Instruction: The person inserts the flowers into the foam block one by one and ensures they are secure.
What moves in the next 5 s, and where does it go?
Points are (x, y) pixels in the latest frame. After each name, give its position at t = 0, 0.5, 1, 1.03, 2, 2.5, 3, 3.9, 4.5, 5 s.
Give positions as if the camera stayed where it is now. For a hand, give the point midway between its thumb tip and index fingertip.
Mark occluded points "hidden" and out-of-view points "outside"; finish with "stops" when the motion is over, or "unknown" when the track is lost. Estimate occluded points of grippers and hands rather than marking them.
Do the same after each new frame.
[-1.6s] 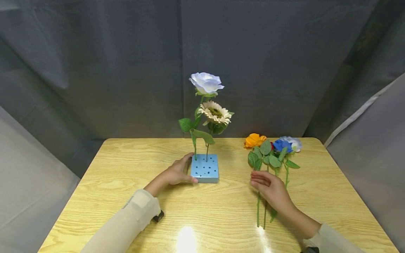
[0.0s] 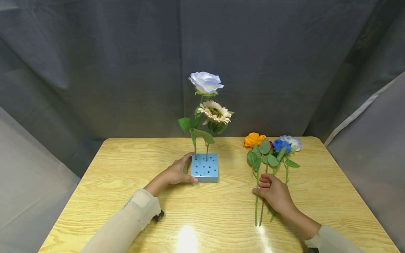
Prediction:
orange artificial rose: (256, 157) (255, 158) (250, 157) (251, 157) (248, 155) (247, 153) (249, 144) (245, 132) (243, 125) (239, 121)
right hand: (261, 181) (260, 181) (261, 180) (261, 180) (256, 176) (255, 176) (253, 174) (249, 167) (245, 159) (238, 153)

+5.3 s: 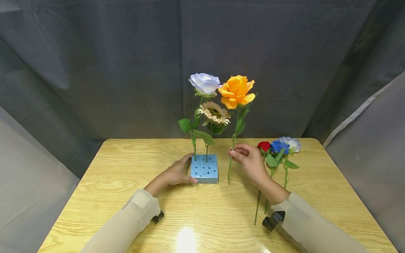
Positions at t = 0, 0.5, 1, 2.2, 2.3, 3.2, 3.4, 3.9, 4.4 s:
orange artificial rose: (238, 119) (235, 115) (232, 112) (227, 110) (227, 111) stops
right hand: (236, 150) (233, 143) (229, 139) (224, 136) (224, 137) (221, 143) (221, 145) stops

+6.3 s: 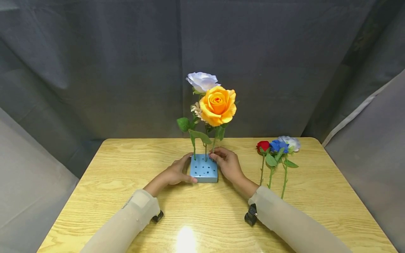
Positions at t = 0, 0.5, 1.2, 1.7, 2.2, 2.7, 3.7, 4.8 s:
right hand: (216, 153) (219, 152) (232, 157) (243, 163) (256, 167) (264, 173) (266, 177) (266, 178)

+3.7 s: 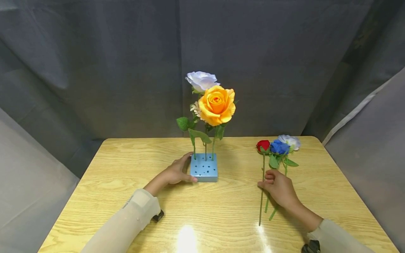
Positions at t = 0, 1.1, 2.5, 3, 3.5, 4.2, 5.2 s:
red artificial rose: (263, 167) (264, 166) (256, 150) (249, 148) (236, 149) (213, 149) (199, 134)
right hand: (266, 176) (266, 177) (260, 164) (249, 163) (237, 163) (216, 166) (203, 147)

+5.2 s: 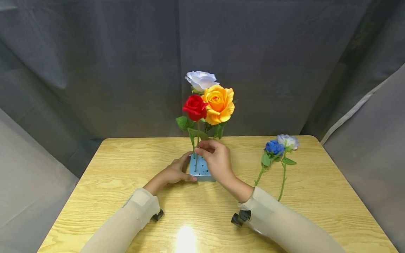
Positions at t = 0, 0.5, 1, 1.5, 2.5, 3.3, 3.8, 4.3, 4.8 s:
red artificial rose: (198, 134) (198, 131) (196, 131) (196, 131) (196, 132) (191, 138) (187, 141) stops
right hand: (202, 147) (201, 145) (200, 152) (199, 155) (199, 157) (197, 160) (197, 163) stops

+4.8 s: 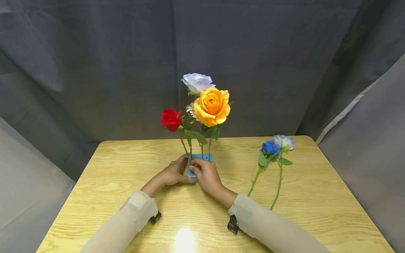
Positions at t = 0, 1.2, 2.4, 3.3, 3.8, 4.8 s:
right hand: (195, 165) (194, 164) (202, 162) (228, 163) (244, 165) (257, 170)

